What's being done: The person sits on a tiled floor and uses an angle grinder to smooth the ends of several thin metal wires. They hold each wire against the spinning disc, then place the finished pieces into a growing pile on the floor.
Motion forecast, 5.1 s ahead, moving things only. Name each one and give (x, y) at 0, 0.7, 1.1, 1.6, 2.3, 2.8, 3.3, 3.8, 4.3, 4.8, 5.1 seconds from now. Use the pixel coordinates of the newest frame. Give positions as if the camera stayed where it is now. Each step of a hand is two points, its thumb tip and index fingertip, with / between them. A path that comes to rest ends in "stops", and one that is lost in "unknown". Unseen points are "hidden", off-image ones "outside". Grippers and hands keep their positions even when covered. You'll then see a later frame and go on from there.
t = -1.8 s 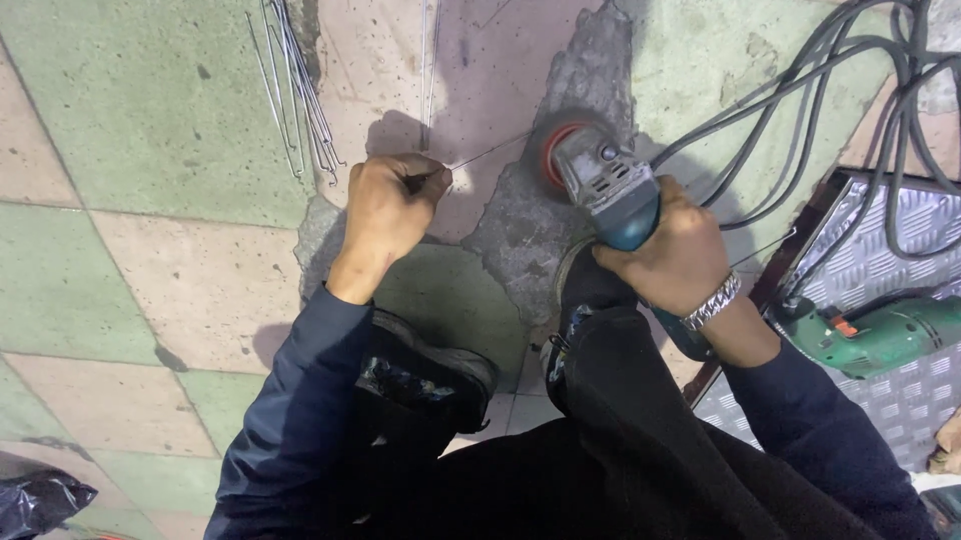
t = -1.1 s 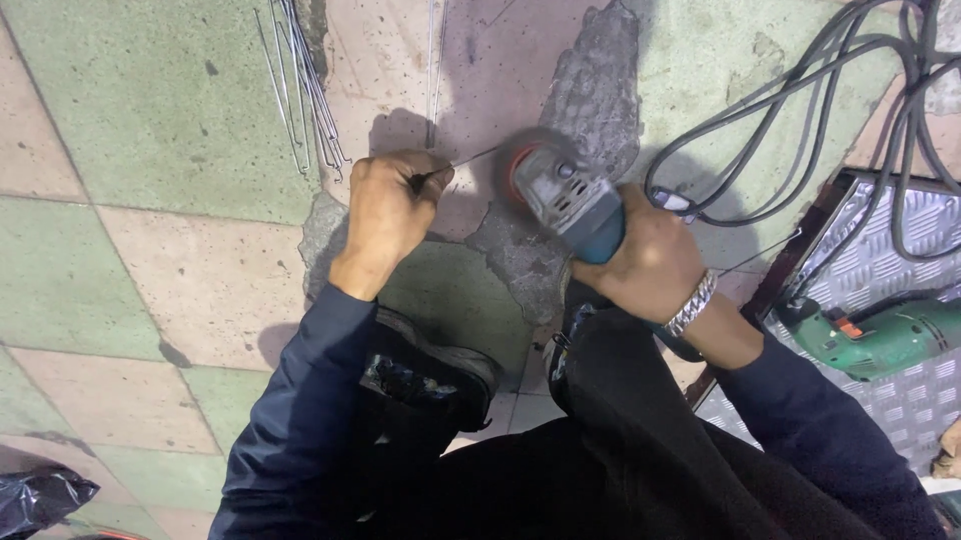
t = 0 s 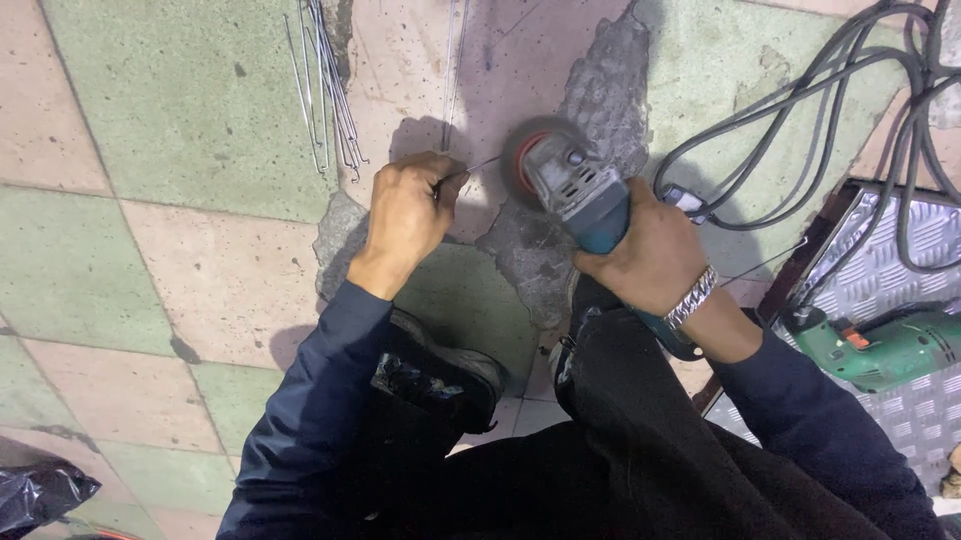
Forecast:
teal and gray angle grinder: (593, 207) (584, 207) (583, 202) (584, 203) (583, 214) (575, 210) (572, 207) (565, 207) (581, 193) (580, 201) (590, 195)
thin metal wire: (483, 164) (479, 161) (480, 165) (478, 162) (474, 164) (473, 160) (472, 162) (469, 160) (476, 167) (471, 156) (452, 138)
left hand: (455, 186)/(467, 188) (455, 182)/(460, 189) (452, 180)/(461, 185) (450, 179)/(457, 182) (453, 186)/(461, 184) (437, 182)/(454, 170) (439, 185)/(458, 167) (438, 180)/(455, 168) (443, 180)/(462, 173) (438, 172)/(452, 169) (424, 163)/(438, 162)
right hand: (572, 256)/(618, 208) (563, 258)/(609, 205) (563, 250)/(607, 201) (559, 251)/(606, 202) (561, 261)/(608, 215) (558, 258)/(602, 211) (557, 253)/(597, 203) (549, 256)/(596, 201) (562, 241)/(607, 188) (564, 251)/(610, 196) (570, 246)/(617, 189)

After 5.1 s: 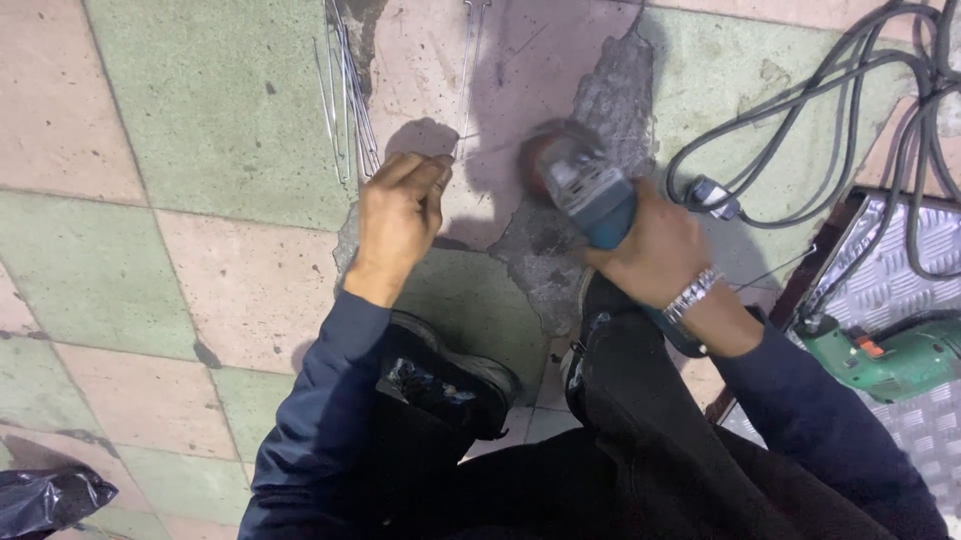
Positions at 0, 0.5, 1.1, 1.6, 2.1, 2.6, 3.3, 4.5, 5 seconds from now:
teal and gray angle grinder: (599, 202) (654, 208) (605, 216) (598, 215) (667, 199) (690, 205) (737, 178) (478, 54) (447, 52)
thin metal wire: (467, 148) (490, 109) (495, 143) (493, 129) (479, 108) (510, 122) hidden outside outside
left hand: (440, 172)/(453, 171) (450, 161)/(459, 167) (464, 171)/(479, 184) (452, 186)/(465, 202) (442, 173)/(460, 188) (471, 182)/(488, 184) (443, 154)/(448, 136) outside (69, 27)/(79, 5)
right hand: (580, 251)/(625, 196) (615, 255)/(674, 189) (596, 252)/(648, 172) (588, 256)/(637, 172) (616, 247)/(690, 176) (626, 255)/(695, 189) (670, 229)/(744, 163) (400, 178)/outside (408, 166)/(459, 2)

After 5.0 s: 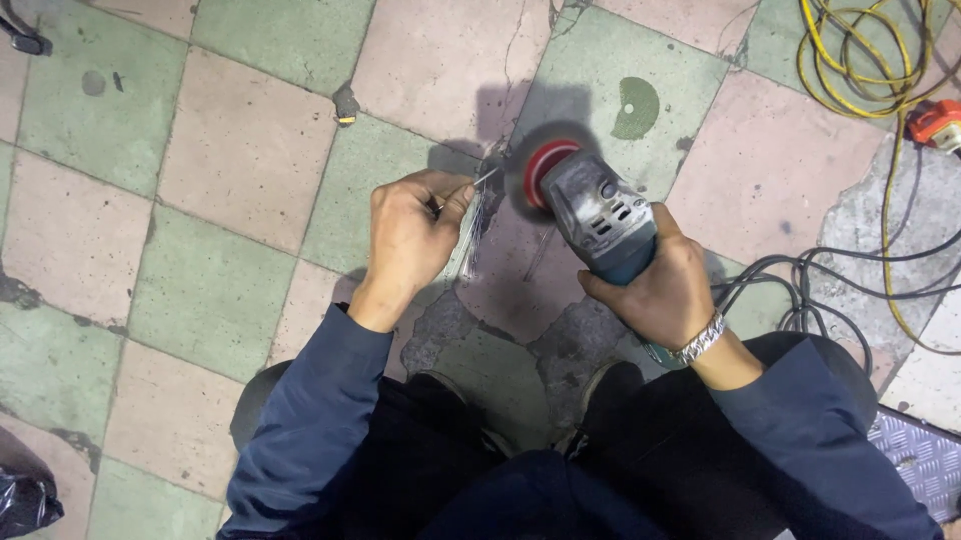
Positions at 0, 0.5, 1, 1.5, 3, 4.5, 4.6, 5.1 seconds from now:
left hand: (469, 191)/(478, 186) (466, 193)/(479, 193) (455, 194)/(463, 186) (457, 202)/(462, 206) (443, 203)/(456, 199) (454, 205)/(458, 206) (448, 205)/(452, 207) (441, 203)/(447, 201)
right hand: (580, 277)/(623, 225) (572, 278)/(618, 222) (574, 283)/(618, 224) (573, 291)/(616, 236) (574, 294)/(613, 234) (568, 293)/(607, 236) (574, 288)/(612, 234) (579, 285)/(620, 230)

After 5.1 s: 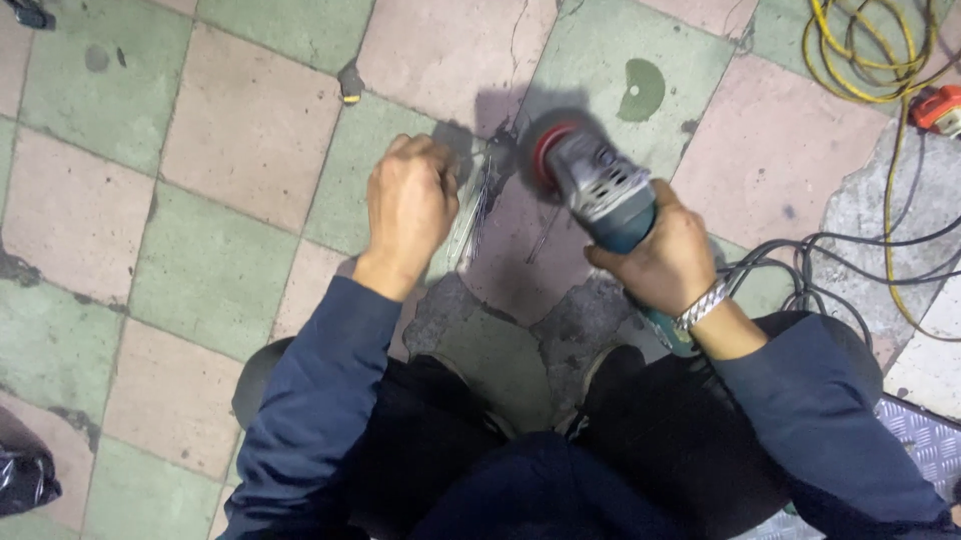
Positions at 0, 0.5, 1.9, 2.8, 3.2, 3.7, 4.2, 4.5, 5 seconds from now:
teal and gray angle grinder: (616, 208) (690, 198) (682, 210) (635, 204) (635, 210) (641, 205) (632, 209) stops
thin metal wire: hidden hidden (497, 196) (511, 171) (507, 166) (503, 170) (502, 162) (509, 170) (511, 171)
left hand: (446, 176)/(452, 174) (454, 217)/(450, 213) (492, 187)/(508, 164) (500, 184)/(508, 188) (500, 189)/(496, 180) (502, 190)/(496, 178) (496, 183)/(492, 176) (495, 189)/(497, 188) (492, 187)/(506, 202)
right hand: (584, 257)/(625, 202) (640, 231)/(680, 210) (629, 247)/(678, 202) (591, 252)/(635, 202) (590, 253)/(634, 204) (593, 246)/(639, 198) (590, 256)/(635, 207) (593, 257)/(640, 207) (594, 262)/(640, 211)

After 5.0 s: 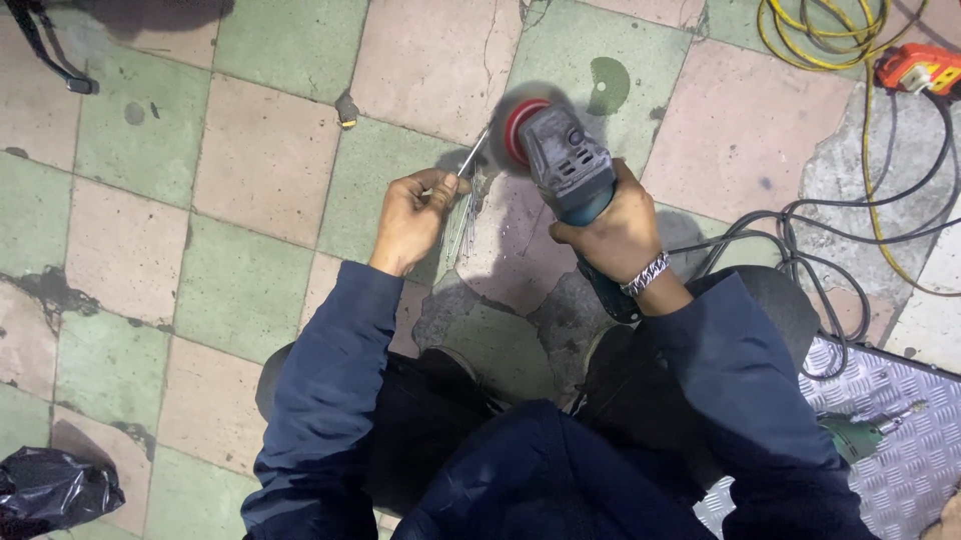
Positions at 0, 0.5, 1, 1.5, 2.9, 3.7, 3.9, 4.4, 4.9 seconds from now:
left hand: (455, 174)/(470, 185) (452, 182)/(470, 198) (454, 183)/(471, 198) (453, 184)/(467, 187) (444, 182)/(450, 167) (453, 175)/(459, 166) (452, 174)/(456, 163) (450, 176)/(451, 163) (445, 177)/(446, 163)

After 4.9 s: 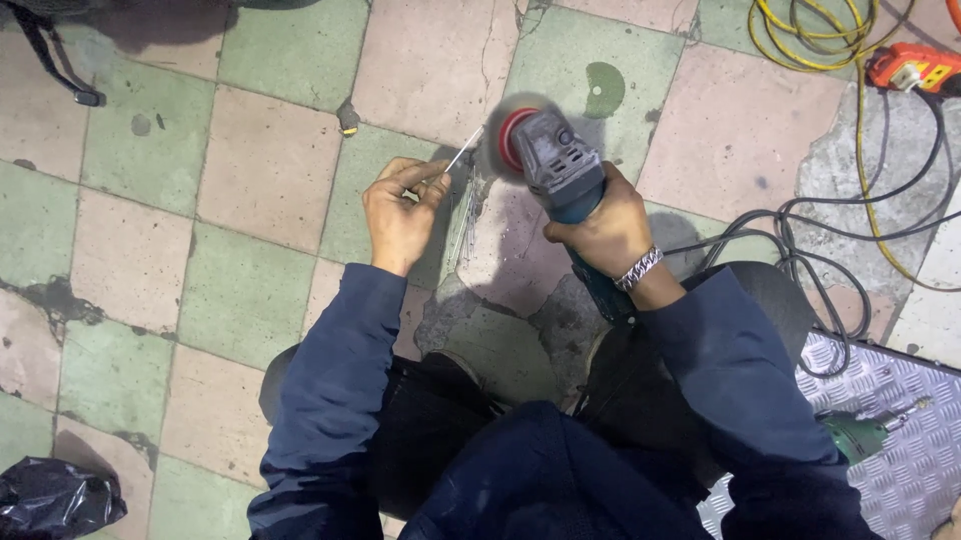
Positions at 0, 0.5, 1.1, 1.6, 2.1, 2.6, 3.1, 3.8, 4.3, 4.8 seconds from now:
teal and gray angle grinder: (569, 183) (567, 188) (579, 177) (631, 179) (640, 172) (601, 183) (599, 185) (598, 185) (588, 188) (588, 187)
left hand: (444, 178)/(445, 164) (444, 177)/(447, 162) (422, 199)/(441, 192) (489, 220)/(499, 219) (523, 204)/(521, 200) (455, 175)/(460, 172) stops
right hand: (543, 233)/(578, 186) (539, 236)/(574, 188) (548, 223)/(589, 168) (599, 216)/(638, 172) (603, 214)/(648, 170) (565, 221)/(604, 172) (566, 227)/(608, 177) (568, 231)/(607, 181) (564, 231)/(601, 182) (561, 230)/(598, 183)

